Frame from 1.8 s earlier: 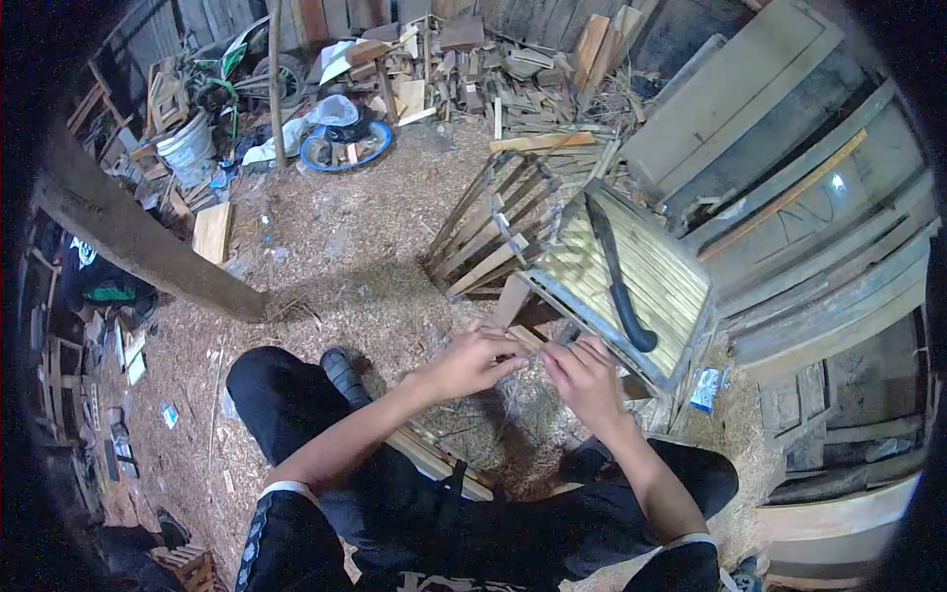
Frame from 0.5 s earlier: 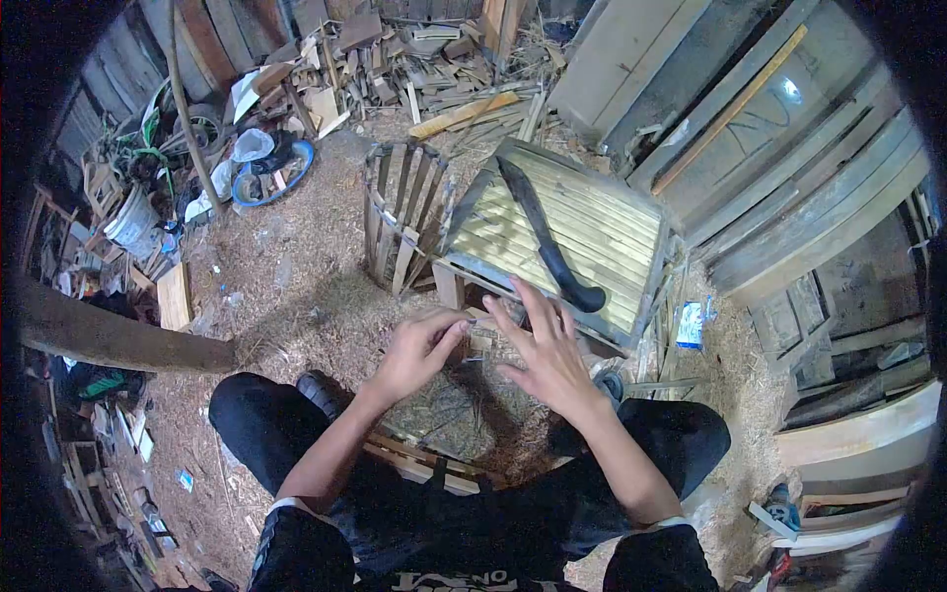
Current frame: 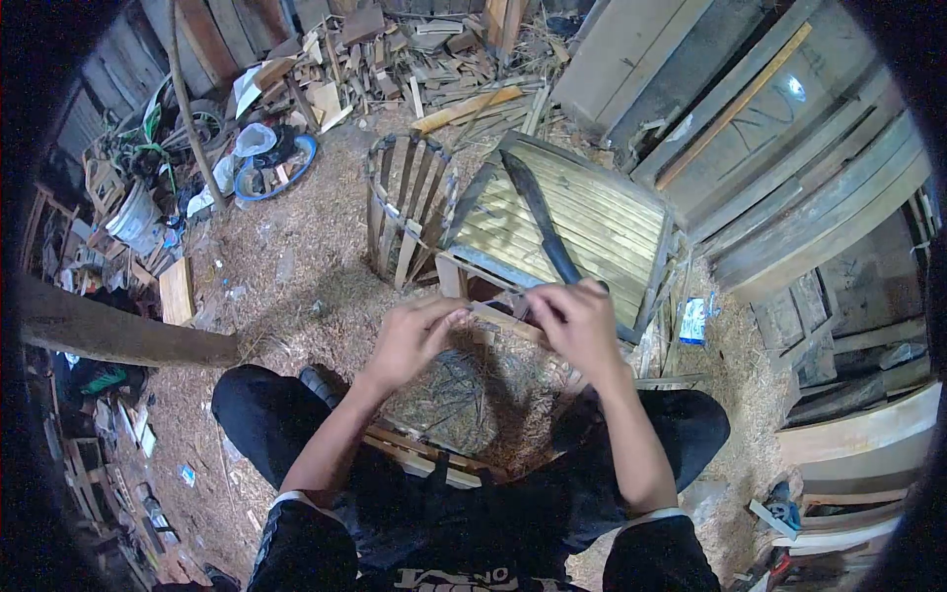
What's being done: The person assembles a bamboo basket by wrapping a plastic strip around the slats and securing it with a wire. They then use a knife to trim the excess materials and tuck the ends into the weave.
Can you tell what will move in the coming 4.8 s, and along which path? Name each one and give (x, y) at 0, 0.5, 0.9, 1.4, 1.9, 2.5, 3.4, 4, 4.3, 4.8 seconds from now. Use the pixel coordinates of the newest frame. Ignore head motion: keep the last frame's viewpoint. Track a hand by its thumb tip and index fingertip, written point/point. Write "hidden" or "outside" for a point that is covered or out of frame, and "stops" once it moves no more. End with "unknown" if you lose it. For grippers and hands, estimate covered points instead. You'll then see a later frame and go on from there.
thin bluish plastic strip: (497, 300) (508, 272) (483, 327) (459, 360) (431, 371) (524, 383) hidden hidden hidden (606, 364)
left hand: (459, 317)/(462, 307) (445, 300)/(445, 296) (466, 329)/(467, 320) (433, 357)/(435, 348) (421, 342)/(423, 332) (503, 399)/(522, 370) (574, 401)/(591, 373) (580, 398)/(598, 372) (577, 403)/(596, 371) (580, 371)/(594, 355)
right hand: (530, 304)/(531, 297) (565, 276)/(566, 266) (491, 339)/(492, 316) (484, 378)/(483, 373) (450, 408)/(444, 396) (536, 393)/(543, 370) (592, 349)/(596, 325) (597, 352)/(597, 345) (615, 367)/(618, 362) (621, 371)/(628, 366)

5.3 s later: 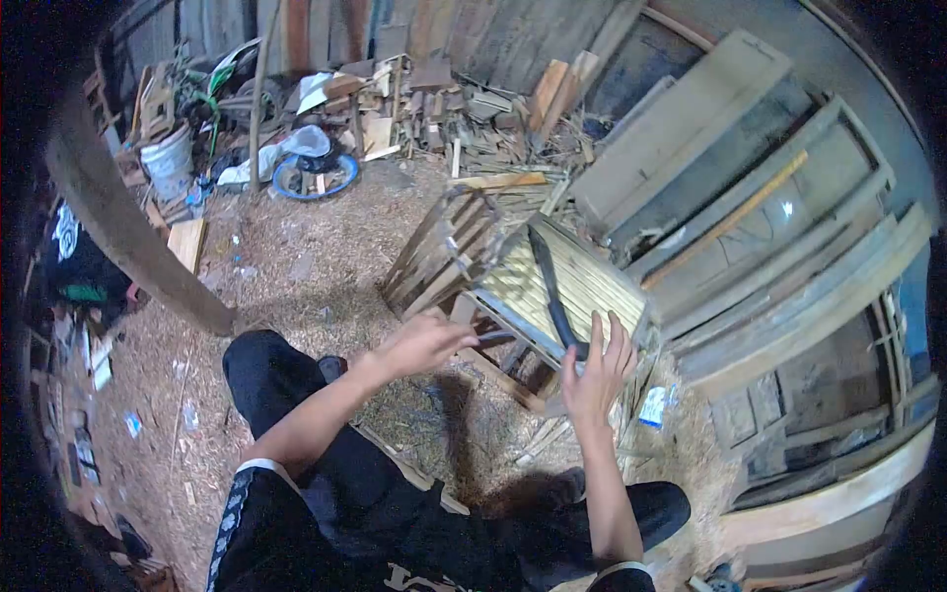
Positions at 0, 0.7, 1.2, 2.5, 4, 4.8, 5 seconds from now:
thin bluish plastic strip: (491, 339) (454, 302) (468, 319) (468, 315) (483, 325) (486, 287) (479, 283)
left hand: (473, 345)/(468, 337) (422, 303)/(418, 294) (444, 330)/(456, 319) (454, 311)/(458, 299) (472, 339)/(473, 331) (460, 290)/(458, 287) (446, 280)/(445, 274)
right hand: (578, 349)/(600, 312) (485, 311)/(486, 310) (473, 325)/(477, 293) (472, 313)/(471, 311) (485, 329)/(488, 312) (508, 292)/(507, 290) (510, 292)/(511, 293)

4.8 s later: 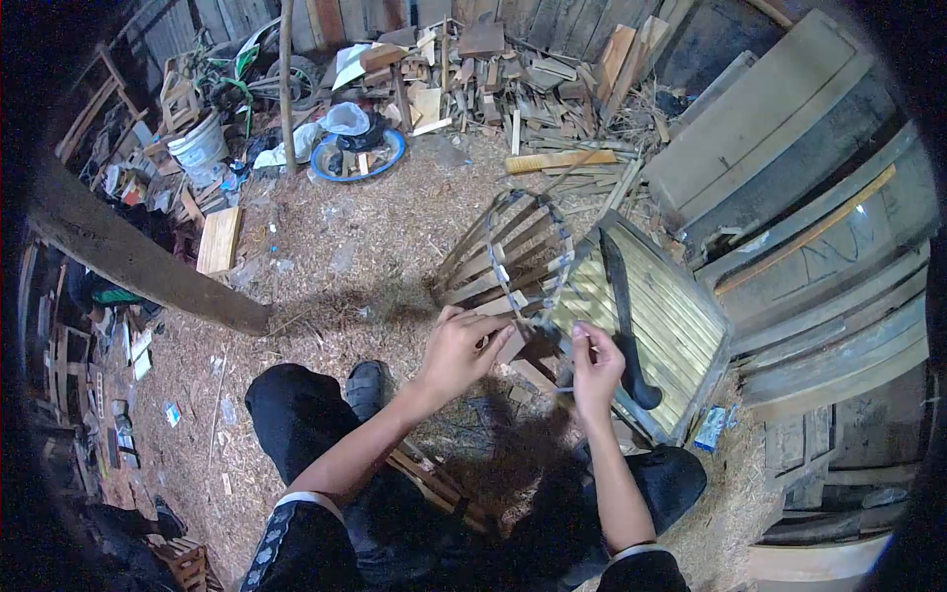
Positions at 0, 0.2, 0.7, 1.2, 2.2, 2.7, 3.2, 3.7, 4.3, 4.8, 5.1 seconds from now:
thin bluish plastic strip: (545, 327) (537, 318) (530, 305) (530, 304) (536, 297) (535, 299) (528, 293) (507, 330) (508, 333) (510, 348) (505, 349)
left hand: (511, 336)/(508, 328) (493, 320)/(492, 310) (491, 317)/(495, 291) (496, 319)/(503, 288) (504, 330)/(522, 290) (507, 326)/(522, 293) (471, 295)/(473, 276) (493, 371)/(504, 360) (477, 340)/(487, 339) (504, 344)/(513, 347) (496, 354)/(506, 354)
right hand: (572, 332)/(570, 326) (573, 327)/(575, 324) (547, 314)/(542, 301) (551, 313)/(547, 296) (550, 307)/(546, 294) (549, 304)/(543, 292) (544, 314)/(547, 304) (524, 344)/(517, 335) (515, 360)/(505, 364) (515, 384)/(506, 386) (516, 402)/(514, 390)

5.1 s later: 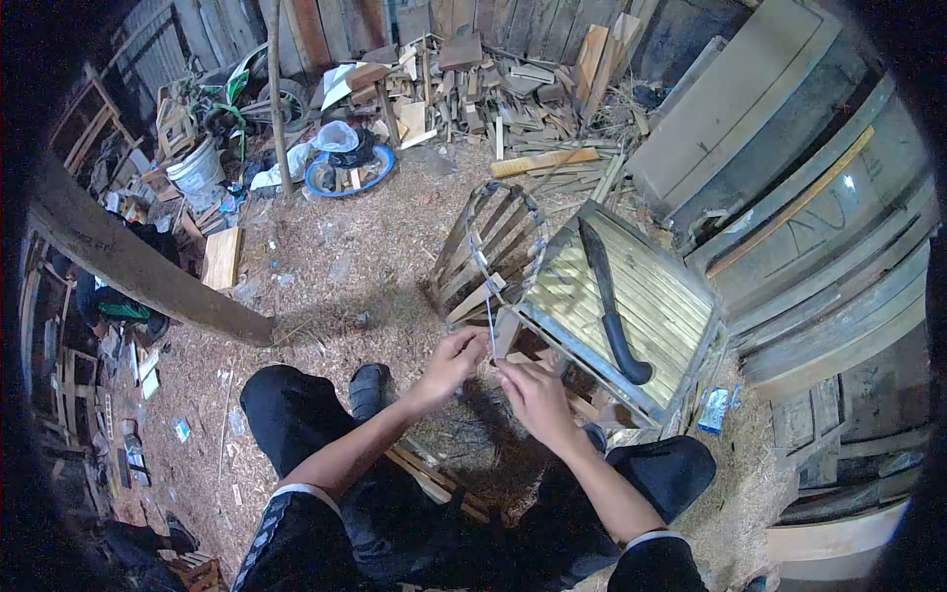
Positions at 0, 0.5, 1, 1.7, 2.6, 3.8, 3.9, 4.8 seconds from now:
thin bluish plastic strip: (491, 332) (475, 325) (478, 322) (481, 322) (485, 321) (493, 306) (498, 300) (509, 301)
left hand: (483, 336)/(494, 337) (476, 341)/(481, 347) (481, 347)/(482, 343) (485, 347)/(477, 334) (487, 350)/(501, 336) (446, 308)/(452, 296) (437, 297)/(441, 285) (461, 320)/(456, 291)
right hand: (504, 381)/(502, 370) (507, 388)/(506, 384) (499, 338)/(494, 330) (501, 330)/(500, 328) (511, 340)/(523, 318) (559, 325)/(561, 322) (568, 324)/(571, 322) (571, 344)/(574, 341)

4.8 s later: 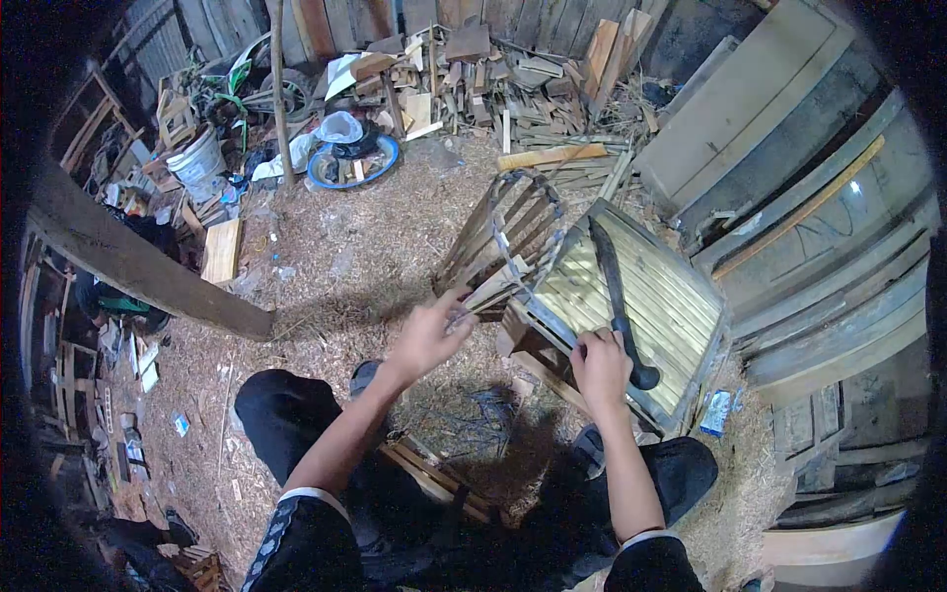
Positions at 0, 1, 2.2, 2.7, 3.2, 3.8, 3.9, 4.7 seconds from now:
thin bluish plastic strip: (518, 302) (531, 306) (498, 287) (490, 289) (496, 292) (491, 297) (489, 298) (485, 304)
slatted bamboo basket frame: (503, 243) (506, 239) (475, 265) (473, 266) (479, 265) (475, 267) stops
left hand: (469, 321)/(464, 291) (517, 297)/(518, 303) (467, 288)/(469, 278) (482, 301)/(481, 285) (484, 298)/(485, 287) (478, 304)/(478, 293) (477, 305)/(477, 292) (466, 307)/(447, 318)
right hand: (580, 348)/(582, 344) (543, 346)/(548, 323) (526, 303)/(528, 293) (507, 306)/(511, 287) (504, 301)/(502, 287) (496, 309)/(496, 297) (495, 311)/(496, 301) (505, 308)/(515, 313)

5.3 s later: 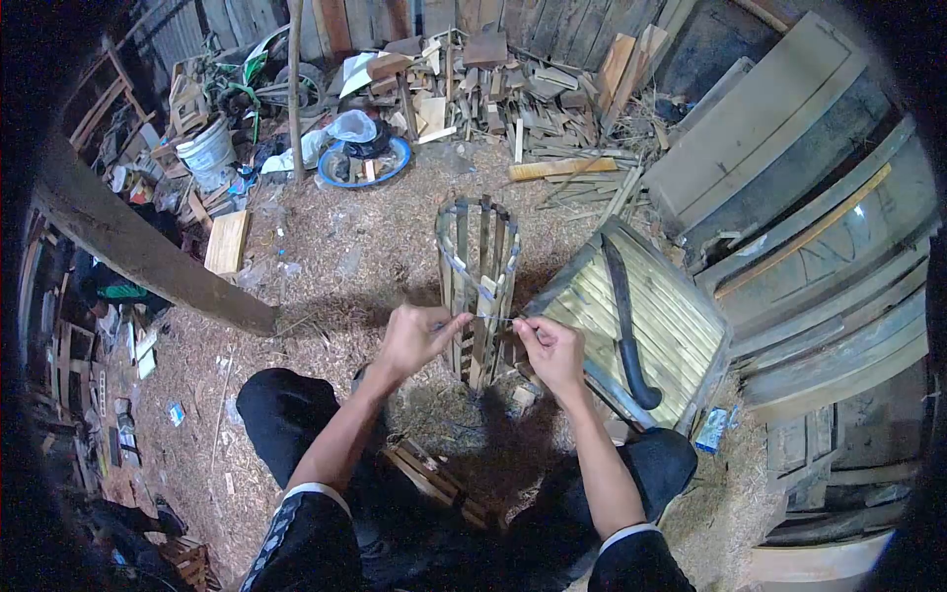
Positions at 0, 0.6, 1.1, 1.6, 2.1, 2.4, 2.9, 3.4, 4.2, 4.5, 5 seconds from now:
thin bluish plastic strip: (493, 317) (506, 337) (501, 330) (507, 328) (496, 328) (502, 327) (499, 337) (498, 341) (497, 338) (495, 335) (496, 348)
slatted bamboo basket frame: (478, 281) (485, 297) (483, 291) (484, 297) stops
left hand: (469, 318)/(446, 324) (488, 345)/(470, 344) (476, 332)/(464, 334) (469, 332)/(482, 334) (477, 323)/(480, 331) (476, 326)/(485, 332) (463, 343)/(480, 316) (481, 337)/(479, 318) (483, 336)/(490, 327) (480, 336)/(486, 327) (469, 337)/(476, 331)
right hand: (517, 324)/(523, 323) (526, 341)/(539, 353) (527, 335)/(543, 352) (553, 329)/(548, 329) (511, 337)/(516, 343) (526, 337)/(526, 341) (532, 342)/(528, 317) (522, 339)/(522, 329) (517, 339)/(509, 327) (509, 339)/(504, 332) (516, 346)/(531, 330)

